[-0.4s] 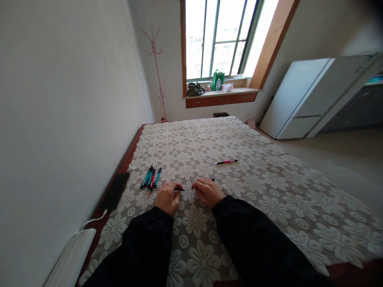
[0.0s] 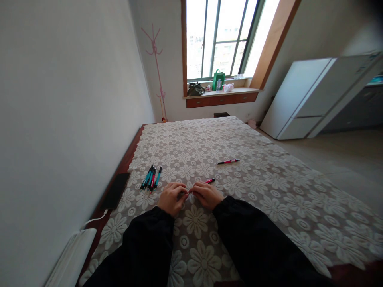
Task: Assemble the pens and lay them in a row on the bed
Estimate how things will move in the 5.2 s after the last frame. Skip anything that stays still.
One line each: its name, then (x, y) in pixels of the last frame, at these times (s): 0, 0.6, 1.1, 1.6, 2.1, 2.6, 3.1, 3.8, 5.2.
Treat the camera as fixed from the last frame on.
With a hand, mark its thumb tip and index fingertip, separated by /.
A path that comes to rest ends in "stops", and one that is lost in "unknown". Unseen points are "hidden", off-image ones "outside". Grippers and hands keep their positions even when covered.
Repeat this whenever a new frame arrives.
thin white pen refill: (190, 190) (192, 190) (193, 191) (196, 192) stops
left hand: (187, 196)/(188, 195) (188, 193)/(188, 194) (188, 195)/(188, 195) (188, 202)/(188, 200) (187, 200)/(188, 199) (186, 200)/(188, 198) (186, 200)/(188, 199) (180, 193)/(183, 190) (184, 194)/(186, 192)
right hand: (195, 193)/(189, 194) (191, 194)/(191, 194) (197, 187)/(196, 190) (195, 193)/(194, 193) (203, 185)/(199, 184) (205, 185)/(198, 186) (209, 181)/(203, 182) (198, 194)/(197, 195) (203, 180)/(201, 181)

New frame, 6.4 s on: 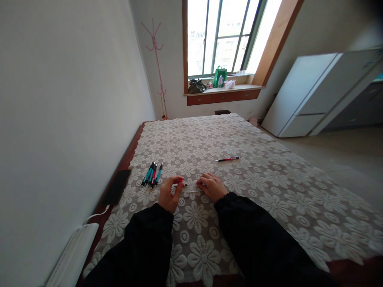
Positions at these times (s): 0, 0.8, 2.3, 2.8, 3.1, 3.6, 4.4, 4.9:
red pen barrel: (180, 181) (188, 188) (188, 187) (187, 188) hidden hidden hidden hidden
thin white pen refill: (194, 191) (194, 184) (194, 184) (195, 186) (195, 188) stops
left hand: (182, 184)/(183, 180) (190, 192)/(192, 188) (190, 190)/(192, 188) (193, 189)/(192, 190) (192, 189)/(192, 191) (192, 189)/(191, 191) (189, 188)/(188, 190) (188, 187)/(187, 188)
right hand: (198, 185)/(197, 186) (196, 182)/(194, 182) (196, 183)/(193, 183) (194, 186)/(191, 186) (193, 186)/(191, 187) (194, 185)/(191, 184) (193, 187)/(192, 189) (191, 188)/(191, 187)

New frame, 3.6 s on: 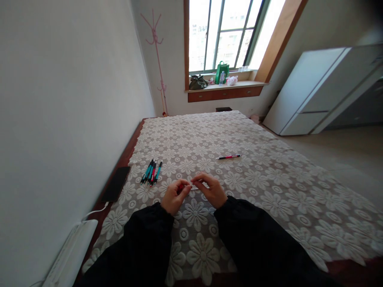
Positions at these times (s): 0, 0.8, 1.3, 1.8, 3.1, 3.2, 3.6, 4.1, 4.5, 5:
red pen barrel: hidden hidden hidden (187, 188) (184, 185) (184, 185) (185, 186) (187, 186) (188, 181) (194, 183)
left hand: (192, 187)/(190, 189) (189, 186)/(188, 188) (188, 185)/(187, 186) (189, 188)/(188, 186) (182, 188)/(187, 183) (182, 188)/(187, 183) (184, 189)/(188, 184) (186, 189)/(190, 178) (187, 189)/(186, 175) (187, 193)/(188, 181)
right hand: (194, 184)/(191, 182) (193, 185)/(192, 187) (190, 186)/(191, 185) (193, 190)/(192, 188) (192, 189)/(193, 187) (192, 189)/(193, 187) (191, 190)/(192, 188) (190, 191)/(190, 186) (196, 181)/(195, 178) (199, 177)/(198, 176)

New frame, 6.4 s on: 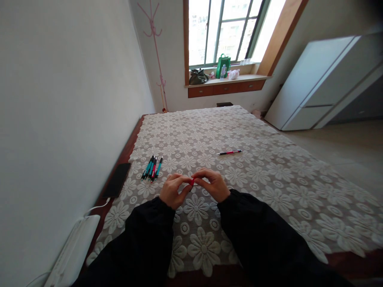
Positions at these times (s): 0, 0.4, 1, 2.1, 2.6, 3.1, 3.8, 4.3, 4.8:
red pen barrel: (191, 183) (181, 174) (182, 176) (188, 183) (184, 177) (183, 177) (184, 181) stops
thin white pen refill: (193, 186) (190, 187) hidden (198, 179) hidden hidden hidden hidden hidden
left hand: (191, 187)/(192, 183) (181, 179)/(182, 174) (181, 181)/(184, 178) (190, 187)/(193, 182) (185, 182)/(188, 177) stops
right hand: (194, 181)/(192, 180) (189, 190)/(187, 188) (198, 180)/(197, 183) (200, 176)/(202, 179) (193, 183)/(193, 179) (192, 185)/(190, 187) (206, 169)/(205, 166) stops

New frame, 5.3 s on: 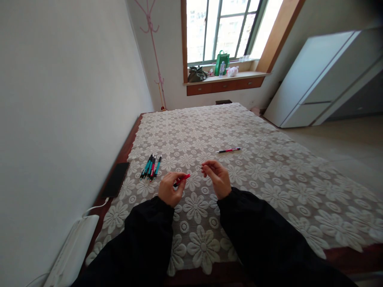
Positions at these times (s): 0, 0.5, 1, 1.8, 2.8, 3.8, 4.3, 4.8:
red pen barrel: (183, 179) (184, 180) (184, 181) (183, 180) (182, 177) (177, 172) (177, 172) (181, 177)
black pen grip with metal tip: hidden hidden hidden hidden hidden (183, 178) (190, 182) (206, 165)
thin white pen refill: hidden hidden (193, 177) (191, 179) (189, 177) (184, 167) (185, 166) hidden
left hand: (185, 181)/(186, 178) (186, 182)/(188, 179) (186, 183)/(188, 180) (184, 183)/(187, 182) (181, 179)/(184, 179) (176, 176)/(179, 173) (176, 176)/(180, 174) (181, 179)/(183, 183)
right hand: (203, 167)/(203, 166) (196, 173)/(195, 174) (193, 176)/(195, 177) (192, 180)/(193, 179) (192, 181)/(192, 180) (186, 188)/(183, 185) (193, 184)/(187, 180) (205, 167)/(206, 165)

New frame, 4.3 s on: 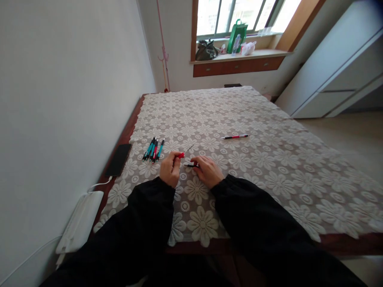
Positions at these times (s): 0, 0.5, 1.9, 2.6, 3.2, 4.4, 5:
red pen barrel: (180, 155) (184, 160) (186, 163) (187, 164) (187, 163) (189, 164) (191, 167)
black pen grip with metal tip: (193, 166) (211, 150) (196, 158) (195, 162) (196, 161) (197, 158) (197, 162)
left hand: (179, 159)/(183, 158) (184, 162)/(186, 166) (187, 165)/(188, 168) (188, 167)/(190, 166) (188, 166)/(190, 164) (191, 166)/(192, 166) (192, 168)/(196, 173)
right hand: (196, 169)/(190, 164) (210, 152)/(211, 149) (197, 161)/(197, 158) (196, 162)/(198, 164) (198, 160)/(197, 157) (197, 162)/(195, 157) (198, 162)/(192, 162)

